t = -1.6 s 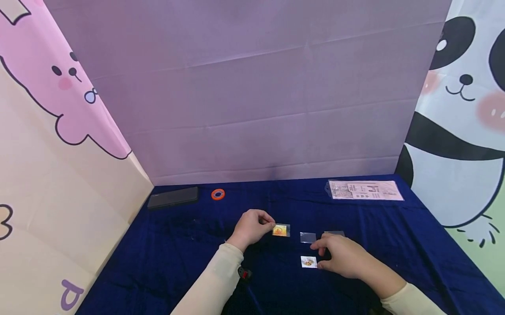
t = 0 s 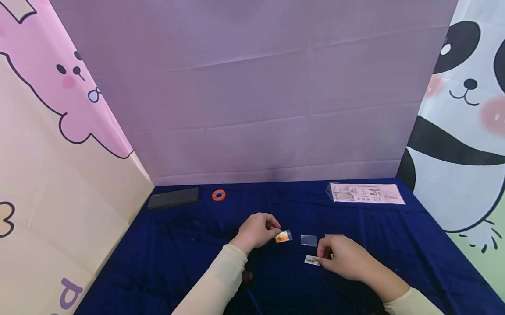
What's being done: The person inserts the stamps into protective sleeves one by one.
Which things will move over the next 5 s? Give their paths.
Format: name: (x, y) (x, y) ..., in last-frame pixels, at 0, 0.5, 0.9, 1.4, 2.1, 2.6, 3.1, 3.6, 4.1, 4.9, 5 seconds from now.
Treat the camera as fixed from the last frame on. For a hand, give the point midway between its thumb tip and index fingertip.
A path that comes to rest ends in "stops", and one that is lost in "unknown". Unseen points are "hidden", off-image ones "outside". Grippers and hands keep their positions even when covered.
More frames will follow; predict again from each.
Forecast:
white picture stamp: (312, 261) (338, 237) (354, 224) (362, 222) (363, 222) (363, 223) (358, 219) (344, 212) (318, 203) (301, 197) (302, 198)
clear plastic sleeve: (309, 240) (309, 240) (309, 240) (309, 240) (310, 239) (308, 235) (293, 222) (282, 209) (276, 202) stops
left hand: (288, 228) (303, 228) (309, 228) (315, 236) (314, 238) (312, 230) (299, 216) (288, 205) (281, 199) stops
right hand: (326, 256) (348, 232) (365, 220) (373, 218) unknown

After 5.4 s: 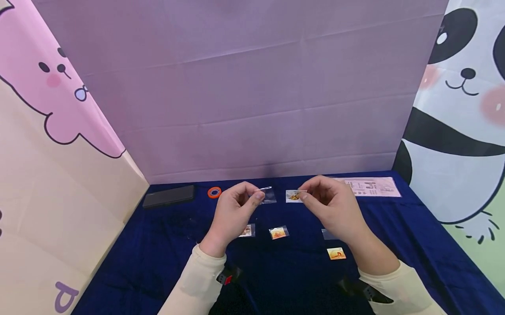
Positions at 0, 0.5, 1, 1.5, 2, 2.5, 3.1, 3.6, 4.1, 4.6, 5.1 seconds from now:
right hand: (309, 191) (308, 191) (307, 193) (305, 195) (306, 195) (305, 195) (303, 197) stops

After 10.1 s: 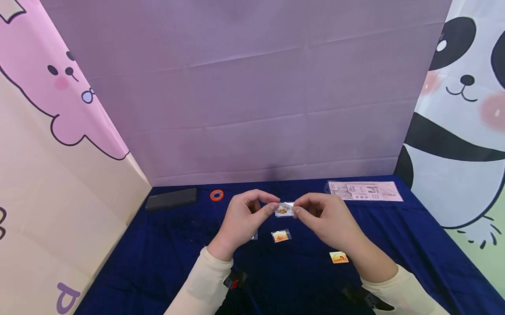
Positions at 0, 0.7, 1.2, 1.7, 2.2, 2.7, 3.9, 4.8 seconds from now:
white picture stamp: (284, 209) (285, 210) (287, 210) (296, 217) (300, 220) (307, 225) (309, 230) (310, 232)
clear plastic sleeve: (285, 209) (286, 210) (289, 210) (298, 217) (301, 220) (308, 225) (310, 230) (311, 232)
yellow picture stamp: (339, 257) (339, 257) (339, 257) (339, 257) (339, 257) (339, 257) (340, 258) (356, 246)
left hand: (286, 202) (288, 204) (289, 204) (297, 208) (302, 211) (309, 217) (310, 224) (321, 227)
right hand: (302, 208) (317, 213) (339, 227) (344, 245) (343, 252) (342, 254) (346, 254) (362, 243)

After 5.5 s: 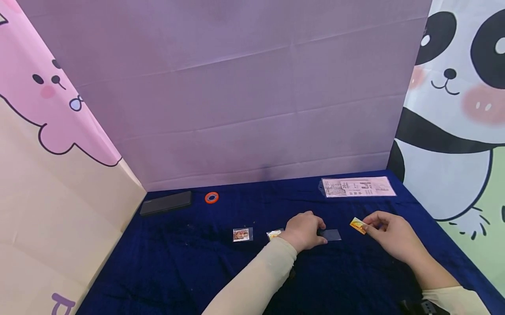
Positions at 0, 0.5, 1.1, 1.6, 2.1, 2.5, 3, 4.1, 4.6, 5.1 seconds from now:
yellow picture stamp: (359, 225) (358, 226) (358, 225) (348, 219) (321, 202) (302, 193) (294, 191) (287, 195) (285, 197) (284, 198)
clear plastic sleeve: (331, 234) (333, 236) (332, 228) (309, 210) (276, 193) (264, 192) (265, 194) (269, 198) stops
left hand: (333, 232) (333, 232) (333, 225) (311, 206) (279, 195) (269, 191) (268, 192) (271, 196) stops
right hand: (368, 223) (367, 224) (368, 222) (355, 212) (329, 196) (314, 188) (306, 186) (302, 191) (299, 193) (298, 194)

